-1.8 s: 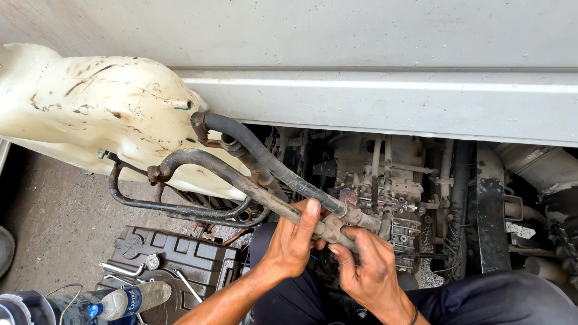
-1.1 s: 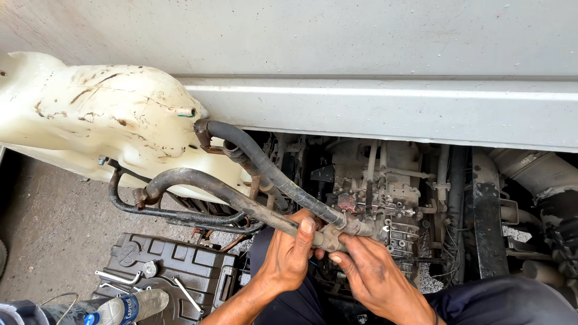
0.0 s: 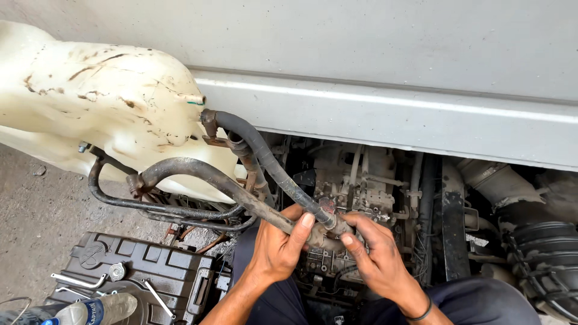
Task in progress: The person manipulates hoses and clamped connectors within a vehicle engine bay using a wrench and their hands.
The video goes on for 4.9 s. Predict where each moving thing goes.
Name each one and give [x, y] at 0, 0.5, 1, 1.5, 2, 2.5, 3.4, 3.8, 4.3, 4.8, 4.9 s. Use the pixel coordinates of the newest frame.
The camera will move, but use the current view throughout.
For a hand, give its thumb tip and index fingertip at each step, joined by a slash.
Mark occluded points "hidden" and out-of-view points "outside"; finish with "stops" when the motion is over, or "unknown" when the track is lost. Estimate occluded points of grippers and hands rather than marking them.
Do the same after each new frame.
grey-brown curved coolant hose with end clamp: [233, 190] [239, 180] [242, 192] [235, 202] [246, 190] [200, 169] [169, 177] [207, 182] [180, 184] [183, 197] [186, 195]
left hand: [310, 215]/[322, 215] [312, 218]/[324, 226] [324, 230]/[331, 226] [331, 238]/[334, 229] [298, 240]/[296, 213] [319, 257]/[306, 231] [344, 259]/[329, 243] [343, 249]/[316, 232] [335, 244]/[327, 231] [335, 236]/[318, 229] [334, 235]/[323, 226]
right hand: [343, 234]/[341, 217] [344, 236]/[340, 220] [340, 236]/[336, 218] [340, 240]/[351, 225] [341, 235]/[343, 222] [326, 250]/[330, 231] [334, 250]/[350, 235] [336, 248]/[342, 230] [354, 266]/[353, 258] [357, 271]/[355, 268] [355, 264]/[353, 261]

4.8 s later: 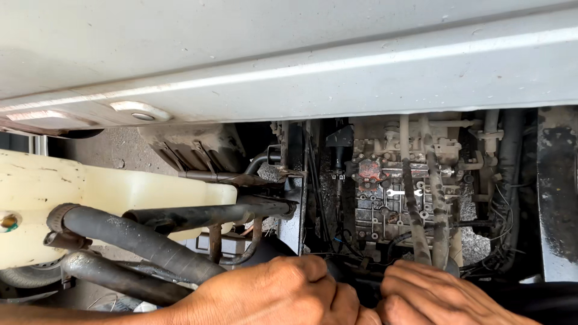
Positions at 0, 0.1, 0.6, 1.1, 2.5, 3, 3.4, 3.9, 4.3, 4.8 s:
grey-brown curved coolant hose with end clamp: [131, 283] [131, 282] [164, 231] [229, 215] [219, 205] [252, 219] [220, 251] [205, 281] [209, 269] [207, 259]
left hand: [332, 324]/[309, 307] outside/[315, 305] outside [332, 298]/[343, 258] [296, 313]/[312, 255] outside/[284, 303] outside/[355, 301] outside/[343, 305] outside/[345, 314] outside/[343, 324]
right hand: [392, 314]/[391, 301] [385, 310]/[386, 297] [348, 303]/[344, 264] [357, 280]/[356, 259] [343, 288]/[352, 274] [369, 290]/[369, 276] [368, 308]/[368, 293] [345, 320]/[355, 303] [349, 306]/[357, 294] [351, 323]/[352, 290]

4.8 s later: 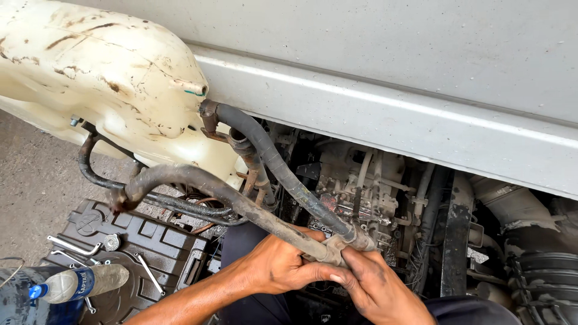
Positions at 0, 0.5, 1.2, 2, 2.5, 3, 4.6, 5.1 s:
grey-brown curved coolant hose with end clamp: [233, 199] [229, 196] [228, 196] [232, 179] [251, 149] hidden [310, 164] [310, 164]
left hand: [337, 279]/[334, 264] [340, 272]/[330, 262] [331, 270]/[318, 261] [320, 258]/[291, 252] [322, 240]/[325, 225] unknown
right hand: [336, 269]/[336, 251] [340, 258]/[344, 249] [333, 255]/[335, 249] [335, 245]/[331, 228] [305, 211]/[303, 213] [304, 192]/[303, 196] [348, 208]/[347, 198] unknown

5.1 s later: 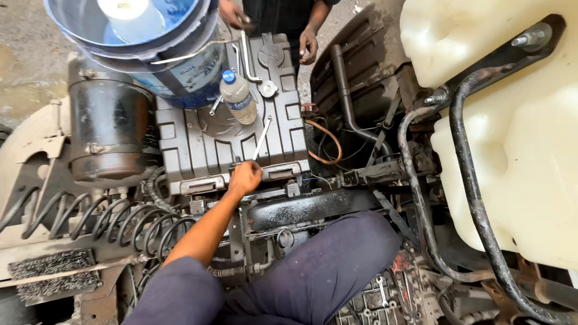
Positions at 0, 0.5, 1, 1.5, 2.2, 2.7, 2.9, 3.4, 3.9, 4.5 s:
long silver ring wrench: [262, 138] [264, 132] [384, 225] [407, 283] [398, 283] [430, 242] [431, 231] [430, 231] hidden hidden
left hand: [259, 170]/[256, 170] [260, 150]/[253, 142] [364, 261]/[366, 252] [444, 214]/[432, 174] [457, 193]/[455, 167] [446, 196]/[445, 177] [443, 199]/[444, 177] [442, 199]/[436, 184] [439, 193]/[449, 185] [440, 196]/[447, 186]

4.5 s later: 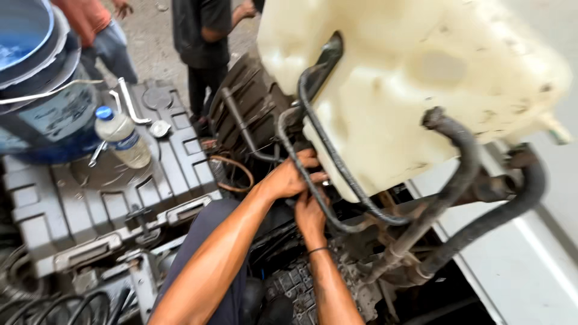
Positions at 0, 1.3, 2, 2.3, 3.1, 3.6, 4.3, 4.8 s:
long silver ring wrench: hidden [332, 202] [308, 200] [310, 196] [317, 186] [316, 188] [332, 212] [335, 212]
left hand: [325, 182]/[328, 173] [330, 181]/[329, 168] [295, 174]/[286, 163] [308, 174]/[303, 161] [334, 181]/[332, 168] [333, 176]/[327, 167] [326, 175]/[328, 164] [332, 184]/[327, 166]
right hand: [304, 190]/[310, 185] [327, 217]/[336, 231] [307, 213]/[310, 210] [279, 189]/[282, 184] [300, 191]/[302, 190] [301, 193]/[304, 193] [329, 226]/[330, 227] [336, 227]/[338, 230]

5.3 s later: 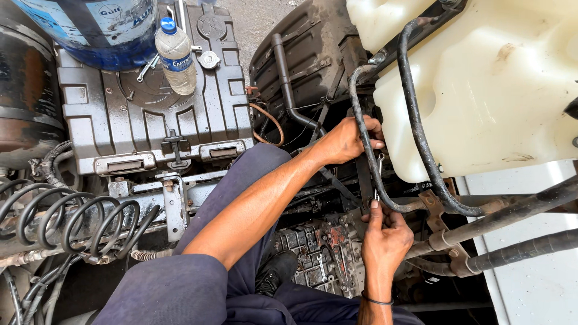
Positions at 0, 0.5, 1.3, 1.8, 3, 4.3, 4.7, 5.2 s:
long silver ring wrench: [377, 182] [382, 180] [376, 156] [372, 155] [379, 180] [378, 156] [376, 153] [355, 152]
right hand: [374, 202]/[374, 209] [379, 202]/[381, 210] [340, 144]/[343, 152] [339, 151]/[339, 153] [372, 198]/[366, 202] [340, 144]/[345, 149] [340, 145]/[342, 152] [332, 152]/[333, 151]

